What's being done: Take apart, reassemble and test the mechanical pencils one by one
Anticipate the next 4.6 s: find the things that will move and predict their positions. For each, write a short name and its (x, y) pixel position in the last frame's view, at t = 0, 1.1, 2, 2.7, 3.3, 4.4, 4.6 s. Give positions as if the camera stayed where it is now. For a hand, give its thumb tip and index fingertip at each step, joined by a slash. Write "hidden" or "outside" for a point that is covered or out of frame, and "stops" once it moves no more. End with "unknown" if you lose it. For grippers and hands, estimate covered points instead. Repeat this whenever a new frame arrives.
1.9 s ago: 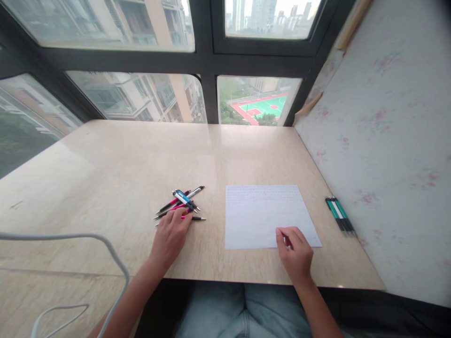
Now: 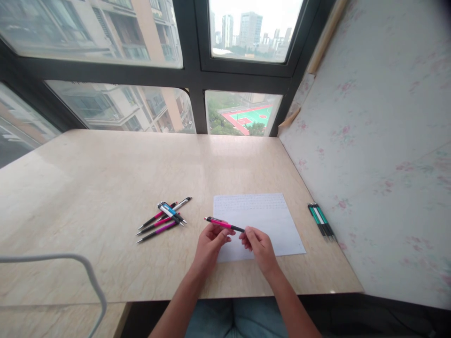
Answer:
pink pen barrel with black clip: (221, 223) (211, 231) (210, 231) (206, 230) (202, 230) (209, 227) (205, 226)
small silver pen tip cone: hidden hidden hidden (241, 230) (242, 221) (240, 216) (240, 216)
black rubber grip sleeve: (237, 229) (232, 233) (231, 232) (225, 229) (222, 227) (236, 234) (251, 224)
left hand: (227, 230)/(226, 225) (226, 232)/(228, 232) (226, 233)/(227, 231) (219, 231)/(222, 228) (216, 229)/(218, 226) (219, 230)/(220, 229) (215, 228)/(216, 225)
right hand: (247, 227)/(241, 241) (239, 228)/(241, 244) (238, 227)/(237, 237) (242, 232)/(240, 233) (246, 225)/(242, 224) (240, 238)/(234, 236) (253, 229)/(249, 225)

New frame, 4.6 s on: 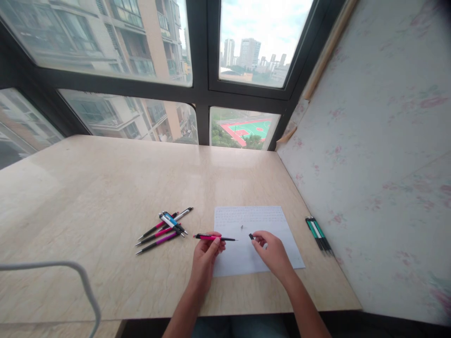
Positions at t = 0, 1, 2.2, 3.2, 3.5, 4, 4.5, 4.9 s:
pink pen barrel with black clip: (209, 238) (221, 243) (227, 254) (226, 248) (225, 248) (220, 247) stops
black rubber grip sleeve: (252, 237) (245, 229) stops
black front barrel tube: (228, 239) (239, 249) (247, 259) (248, 253) (244, 249) (255, 247) (261, 237) (248, 230)
left hand: (218, 239)/(219, 236) (230, 245)/(231, 244) (237, 257)/(237, 253) (235, 252)/(236, 250) (233, 250)/(234, 247) (228, 247)/(228, 245) stops
right hand: (255, 241)/(251, 237) (239, 250)/(234, 254) (249, 254)/(249, 268) (246, 255)/(247, 249) (249, 250)/(249, 255) (257, 249)/(250, 248) (262, 234)/(259, 235) (254, 228)/(251, 232)

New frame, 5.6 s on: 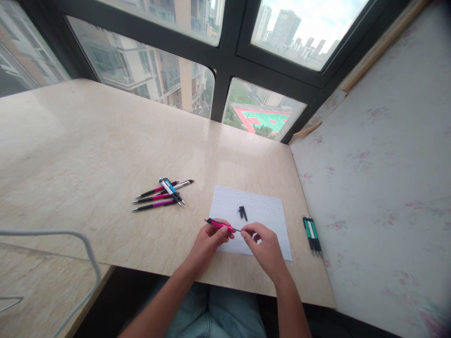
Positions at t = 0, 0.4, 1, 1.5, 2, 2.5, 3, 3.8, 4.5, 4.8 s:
pink pen barrel with black clip: (221, 225) (218, 224) (214, 221) (220, 223) (219, 224) (221, 225) (226, 230) (219, 226) (232, 238) (244, 233)
thin dark pen refill: (238, 230) (241, 232) (239, 227) (248, 239) (259, 217) (252, 219) stops
tiny metal spring: hidden (249, 235) (252, 215) (252, 213) (252, 213) hidden hidden hidden hidden hidden
left hand: (227, 228)/(229, 227) (225, 226)/(226, 224) (222, 223)/(222, 220) (226, 226)/(227, 223) (226, 226)/(227, 224) (230, 229)/(229, 228) (234, 236)/(233, 234) (227, 231)/(227, 231) (234, 242)/(235, 242) (231, 240)/(232, 232)
right hand: (245, 233)/(241, 235) (250, 235)/(247, 237) (254, 216)/(251, 214) (255, 243)/(249, 244) (262, 224)/(259, 220) (246, 230)/(238, 231) (238, 234)/(232, 234) (255, 225)/(251, 222) (239, 239)/(231, 237) (253, 240)/(248, 238)

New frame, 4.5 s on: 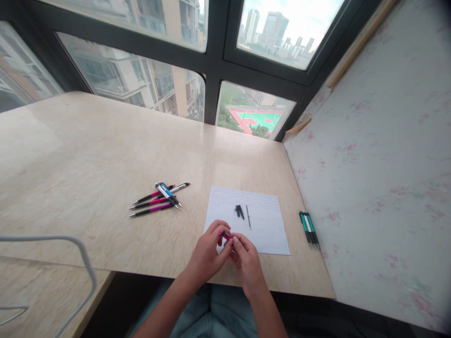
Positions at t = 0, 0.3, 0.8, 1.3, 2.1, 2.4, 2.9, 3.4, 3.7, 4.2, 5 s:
pink pen barrel with black clip: (227, 236) (239, 231) (256, 219) (258, 218) (257, 219) (259, 218) (225, 235) (216, 227) (223, 233) (216, 229) (217, 229)
thin dark pen refill: (249, 217) (249, 217) (249, 217) (249, 217) (249, 217) (249, 217) (249, 217) (249, 217) (248, 217) (248, 221) (233, 221)
left hand: (230, 241)/(231, 241) (227, 239)/(228, 231) (219, 241)/(225, 240) (229, 244)/(229, 256) (234, 246)/(234, 255) (232, 246)/(235, 246) (231, 243)/(232, 242) (221, 230)/(224, 232) (228, 238)/(230, 242) (220, 233)/(224, 234) (221, 233)/(224, 235)
right hand: (235, 237)/(228, 236) (249, 237)/(245, 236) (264, 225)/(264, 223) (234, 243)/(230, 254) (262, 226)/(261, 222) (261, 224)/(259, 221) (234, 242)/(230, 245) (256, 226)/(254, 227) (252, 226)/(252, 229) (255, 231)/(253, 234) (251, 218)/(249, 212)

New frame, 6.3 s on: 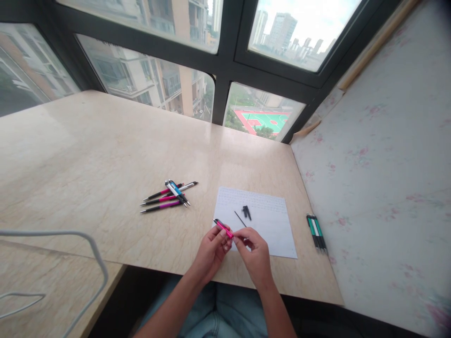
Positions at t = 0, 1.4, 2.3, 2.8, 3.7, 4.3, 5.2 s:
thin dark pen refill: (242, 221) (247, 243) (242, 238) stops
tiny metal spring: hidden hidden hidden hidden (251, 207) (252, 213) (254, 242)
right hand: (237, 238)/(232, 238) (255, 247)/(250, 244) (251, 241)/(245, 240) (247, 239)/(242, 235) (256, 215)/(248, 205) (253, 213)/(250, 210) (256, 246)/(256, 244)

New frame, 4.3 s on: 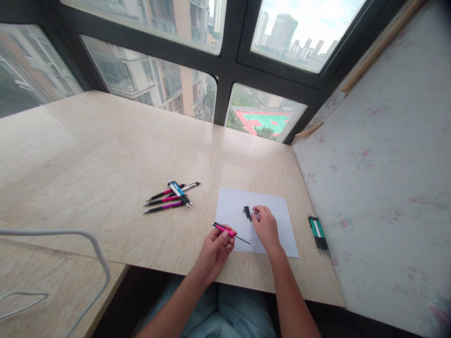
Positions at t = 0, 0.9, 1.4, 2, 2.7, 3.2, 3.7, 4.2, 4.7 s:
small silver pen tip cone: (243, 210) (243, 210) (243, 210) (249, 223) (260, 239) (260, 241) (256, 243) (259, 242) (268, 234)
tiny metal spring: (254, 214) (256, 243) hidden hidden hidden hidden hidden hidden hidden
right hand: (255, 214)/(251, 211) (259, 246)/(258, 245) (253, 233)/(249, 225) (251, 224)/(249, 224) (261, 244)/(259, 241) (263, 245)/(259, 243) (258, 244)/(254, 245) (260, 245)/(255, 243) (270, 237)/(266, 237)

